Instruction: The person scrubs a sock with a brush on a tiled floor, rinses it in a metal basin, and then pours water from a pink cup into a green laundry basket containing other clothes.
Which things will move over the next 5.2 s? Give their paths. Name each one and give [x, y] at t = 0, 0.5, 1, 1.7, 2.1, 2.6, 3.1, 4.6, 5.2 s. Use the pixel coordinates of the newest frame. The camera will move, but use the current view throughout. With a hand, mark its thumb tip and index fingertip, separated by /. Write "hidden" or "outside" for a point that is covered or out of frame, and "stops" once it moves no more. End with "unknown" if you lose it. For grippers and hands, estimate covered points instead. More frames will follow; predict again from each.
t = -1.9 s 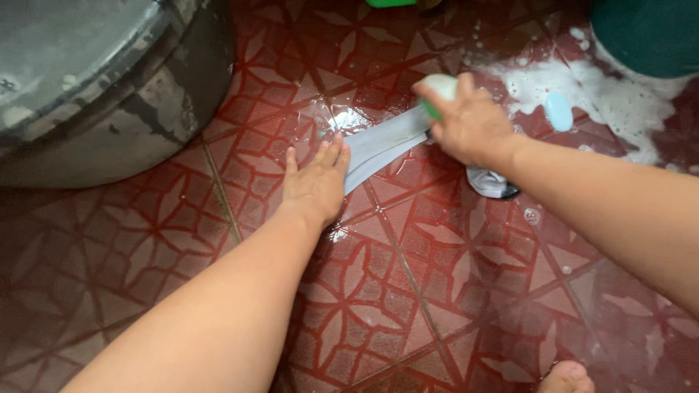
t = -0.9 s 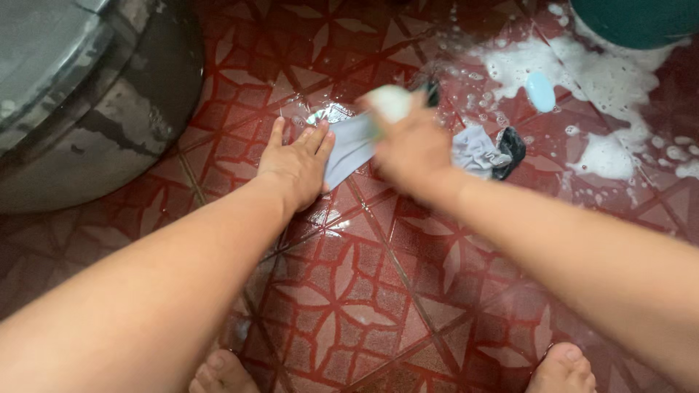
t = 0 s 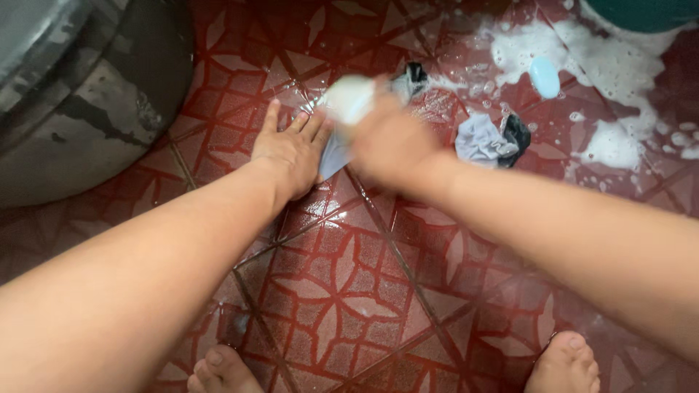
green and white scrub brush: [348, 103] [374, 98] [419, 74] [394, 97] [407, 83] [356, 144] [400, 122] [443, 138] [424, 101]
pale grey sock with dark toe: [337, 150] [346, 132] [358, 117] [352, 113] [313, 116] stops
pale grey sock with dark toe: [491, 141] [491, 141] [491, 141] [491, 141] [390, 135] [415, 139] [364, 143] [380, 133] [373, 129]
left hand: [316, 168]/[329, 118] [319, 174]/[330, 114] [318, 176]/[328, 116] [306, 147]/[312, 108] [349, 172]/[352, 153] [339, 176]/[331, 163] [333, 168]/[325, 166] [327, 167]/[336, 166] [359, 207]/[350, 147]
right hand: [367, 136]/[337, 113] [376, 140]/[352, 95] [402, 107]/[389, 69] [400, 93]/[404, 44] [406, 93]/[424, 48] [377, 170]/[356, 130] [389, 156]/[391, 106] [448, 149]/[441, 96] [412, 143]/[401, 104]

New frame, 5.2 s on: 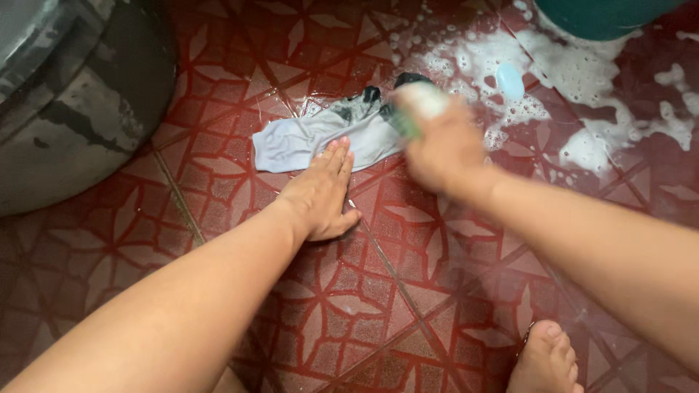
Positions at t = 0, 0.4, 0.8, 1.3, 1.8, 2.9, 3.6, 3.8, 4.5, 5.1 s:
green and white scrub brush: [418, 107] [425, 105] [401, 114] [402, 122] [438, 103] [426, 100] [428, 98] [360, 152] [384, 112] [432, 83]
pale grey sock with dark toe: [311, 132] [311, 132] [311, 132] [311, 132] [311, 132] [311, 132] [311, 132] [311, 132] [311, 132] [365, 132]
pale grey sock with dark toe: [374, 138] [378, 129] [373, 133] [371, 129] [383, 130] [376, 131] [374, 125] [383, 109] [367, 128] [417, 87]
left hand: [356, 211]/[346, 152] [363, 213]/[354, 152] [360, 211]/[354, 151] [354, 210]/[353, 153] [351, 208]/[356, 158] [343, 206]/[356, 166] [344, 202]/[357, 163] [344, 199]/[350, 169] [345, 200]/[355, 161] [348, 202]/[362, 158]
right hand: [407, 148]/[396, 110] [401, 128]/[404, 96] [405, 144]/[402, 125] [407, 139]/[397, 114] [423, 140]/[414, 110] [413, 134]/[406, 102] [411, 131]/[405, 98] [393, 164]/[370, 138] [395, 136]/[394, 109] [416, 115]/[407, 63]

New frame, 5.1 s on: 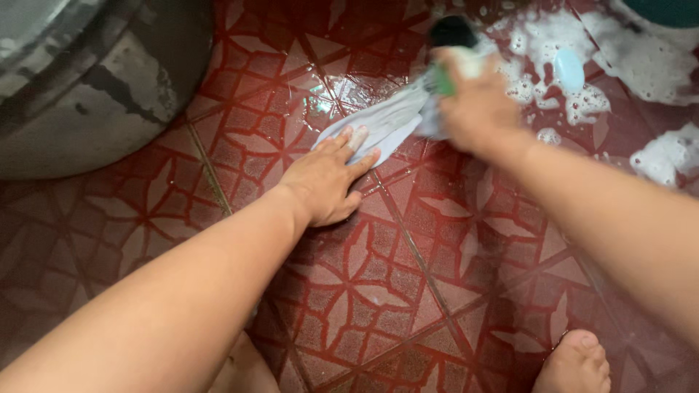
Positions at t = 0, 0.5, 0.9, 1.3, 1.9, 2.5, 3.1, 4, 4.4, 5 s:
green and white scrub brush: [457, 69] [436, 78] [461, 72] [472, 67] [389, 76] [443, 89] [370, 85] [392, 116] [349, 126] [422, 41]
pale grey sock with dark toe: [384, 120] [389, 122] [396, 117] [401, 114] [378, 125] [373, 116] [357, 128] [370, 117] [386, 98] [395, 119]
pale grey sock with dark toe: [446, 71] [511, 68] stops
left hand: [358, 194]/[375, 148] [357, 164]/[362, 142] [353, 178]/[363, 144] [356, 179]/[367, 141] [347, 154]/[341, 143] [335, 175]/[336, 148] [341, 198]/[341, 135] [338, 196]/[341, 140] [330, 193]/[339, 149] [375, 152]/[377, 122]
right hand: [436, 104]/[431, 46] [421, 115]/[409, 76] [440, 108]/[438, 69] [445, 98]/[439, 64] [409, 110]/[417, 55] [430, 107]/[439, 53] [387, 116]/[394, 79] [396, 134]/[388, 107] [377, 161]/[358, 123] [409, 58]/[428, 9]

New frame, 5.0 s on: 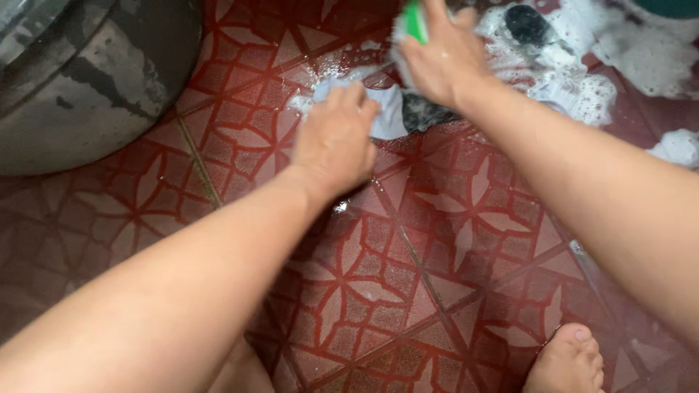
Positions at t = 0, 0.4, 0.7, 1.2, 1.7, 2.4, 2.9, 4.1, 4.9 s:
green and white scrub brush: [411, 33] [427, 120] [448, 54] [438, 65] [391, 76] [379, 87] [382, 97] [428, 114] [401, 96]
pale grey sock with dark toe: [384, 111] [375, 124] [397, 123] [388, 121] [366, 144] [349, 129] [359, 123] [384, 117] [379, 122]
left hand: [365, 146]/[368, 115] [368, 143]/[358, 123] [348, 174]/[361, 176] [330, 171]/[346, 156] [337, 160]/[338, 156] [328, 154]/[326, 133] [354, 168]/[366, 116] [339, 112]/[327, 111] [328, 140]/[330, 142]
right hand: [398, 50]/outside [399, 101]/[400, 104] [426, 68]/[419, 38] [429, 91]/[422, 54] [401, 125]/[387, 108] [395, 132]/[386, 115] [394, 114]/[389, 60] [415, 145]/[398, 102] [393, 128]/[377, 92]

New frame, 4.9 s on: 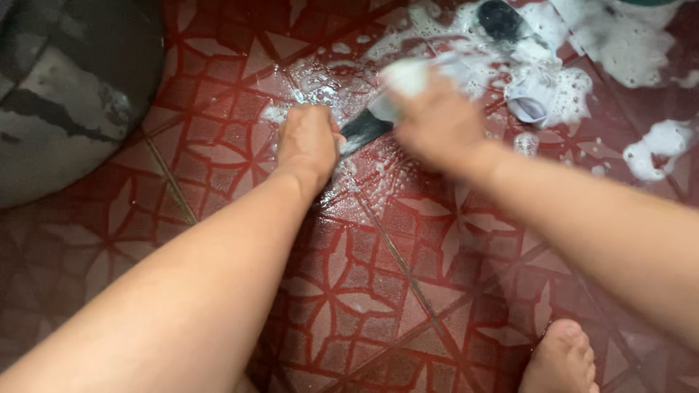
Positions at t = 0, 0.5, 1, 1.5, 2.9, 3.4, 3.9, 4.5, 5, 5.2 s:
green and white scrub brush: [404, 83] [448, 62] [345, 118] [407, 69] [347, 113] [416, 50] [427, 46] [360, 93] [436, 46] [354, 118]
pale grey sock with dark toe: [381, 111] [389, 110] [402, 91] [378, 113] [398, 84] [374, 99] [380, 98] [356, 121] [386, 98] [386, 80]
left hand: [329, 132]/[331, 134] [334, 139]/[330, 139] [336, 137]/[337, 138] [346, 146]/[322, 140] [342, 142]/[323, 131] [337, 142]/[321, 134] [337, 142]/[320, 132] [337, 147]/[321, 132] [339, 145]/[322, 133] [338, 141]/[322, 131]
right hand: [396, 118]/[378, 80] [418, 100]/[408, 50] [380, 132]/[355, 97] [402, 111]/[378, 70] [384, 129]/[349, 96] [406, 87]/[383, 51] [413, 91]/[401, 40] [383, 126]/[347, 85] [415, 89]/[400, 45] [389, 125]/[351, 102]

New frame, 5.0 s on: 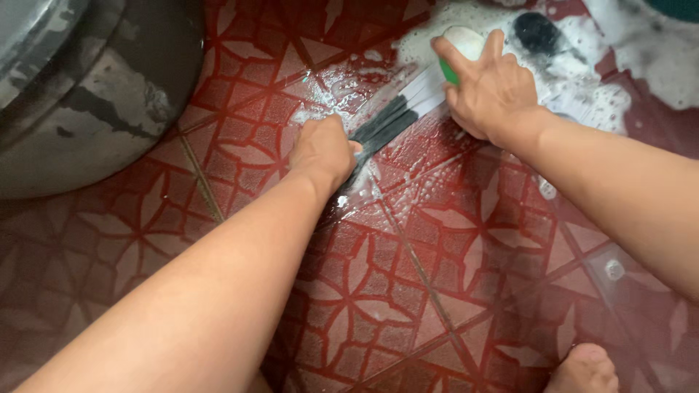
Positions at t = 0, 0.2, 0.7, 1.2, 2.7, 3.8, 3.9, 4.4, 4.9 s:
green and white scrub brush: [460, 51] [373, 122] [440, 126] [484, 109] [574, 9] [463, 96] [517, 81] [499, 68] [476, 61]
pale grey sock with dark toe: [406, 104] [408, 85] [334, 96] [334, 87] stops
pale grey sock with dark toe: [558, 70] [558, 70] [535, 69] [539, 63] [397, 80] [431, 119] [443, 115] [435, 117] [426, 132]
left hand: [355, 147]/[339, 135] [355, 144]/[340, 133] [273, 107]/[266, 106] [393, 129]/[413, 97] [365, 132]/[366, 120] [348, 137]/[355, 141] [350, 141]/[353, 141] [364, 163]/[353, 137] [367, 171]/[351, 139]
right hand: [435, 95]/[423, 49] [407, 130]/[371, 105] [447, 147]/[460, 97] [474, 125]/[486, 81] [521, 81]/[554, 4] [448, 121]/[449, 88] [490, 100]/[508, 56] [471, 104]/[484, 47] [473, 108]/[488, 90]

